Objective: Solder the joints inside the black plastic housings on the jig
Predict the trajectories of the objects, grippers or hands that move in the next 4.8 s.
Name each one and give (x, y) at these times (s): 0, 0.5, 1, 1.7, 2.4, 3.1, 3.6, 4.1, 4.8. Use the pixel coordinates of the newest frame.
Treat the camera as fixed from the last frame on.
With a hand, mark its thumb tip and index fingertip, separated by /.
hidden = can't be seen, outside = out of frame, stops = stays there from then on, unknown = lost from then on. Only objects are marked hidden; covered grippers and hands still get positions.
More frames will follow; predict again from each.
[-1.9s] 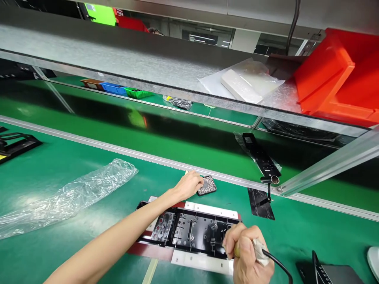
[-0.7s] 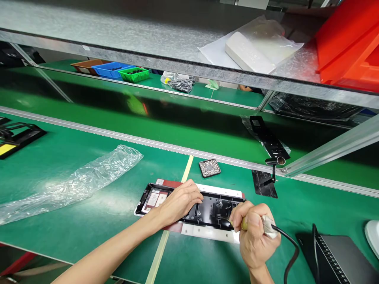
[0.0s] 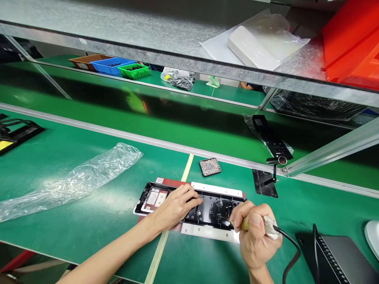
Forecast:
yellow-handled soldering iron: (251, 226) (251, 224) (248, 223) (238, 216) (235, 217) (234, 218) stops
left hand: (194, 202)/(203, 201) (185, 195)/(194, 192) unknown
right hand: (252, 212)/(249, 226) (251, 212)/(248, 224) (250, 210)/(248, 224) (263, 214)/(245, 201) (248, 203)/(235, 212) (247, 202)/(240, 219) (249, 202)/(242, 219) (245, 202)/(239, 220) (247, 204)/(238, 220)

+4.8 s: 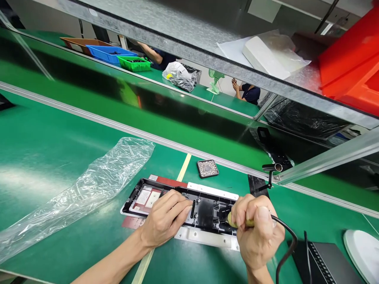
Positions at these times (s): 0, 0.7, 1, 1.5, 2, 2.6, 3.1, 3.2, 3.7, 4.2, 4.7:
right hand: (259, 204)/(249, 221) (263, 203)/(249, 221) (265, 199)/(251, 218) (267, 194)/(253, 215) (263, 197)/(251, 218) stops

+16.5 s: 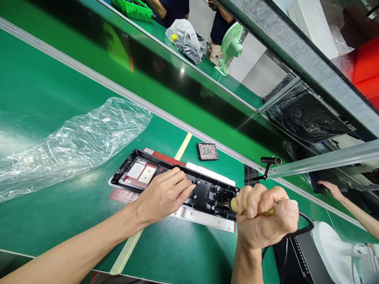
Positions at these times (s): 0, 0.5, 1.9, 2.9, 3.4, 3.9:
yellow-handled soldering iron: (252, 207) (253, 208) (253, 210) (269, 209) (258, 197) (251, 190)
right hand: (280, 196)/(265, 214) (281, 195)/(265, 213) (284, 195)/(265, 213) (330, 199)/(297, 218) (302, 184)/(277, 202) (290, 176)/(268, 191)

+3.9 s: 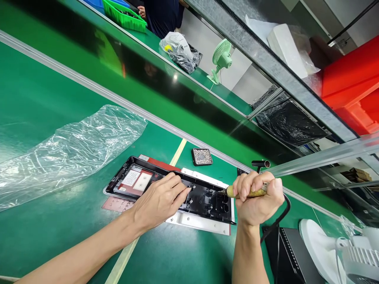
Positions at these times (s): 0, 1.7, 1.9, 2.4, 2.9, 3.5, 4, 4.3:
yellow-handled soldering iron: (243, 192) (260, 177) (259, 181) (259, 179) stops
left hand: (187, 190)/(182, 197) (268, 160)/(264, 170) (262, 165)/(258, 175) (262, 161)/(251, 178) (263, 164)/(249, 181) (265, 165)/(251, 181) (267, 161)/(252, 180) (267, 161)/(254, 182)
right hand: (275, 177)/(258, 192) (264, 170)/(240, 172) (264, 172)/(242, 173) (267, 170)/(244, 174) (265, 171)/(245, 172) (266, 172)/(247, 172) (265, 170)/(244, 169) (265, 170)/(244, 168)

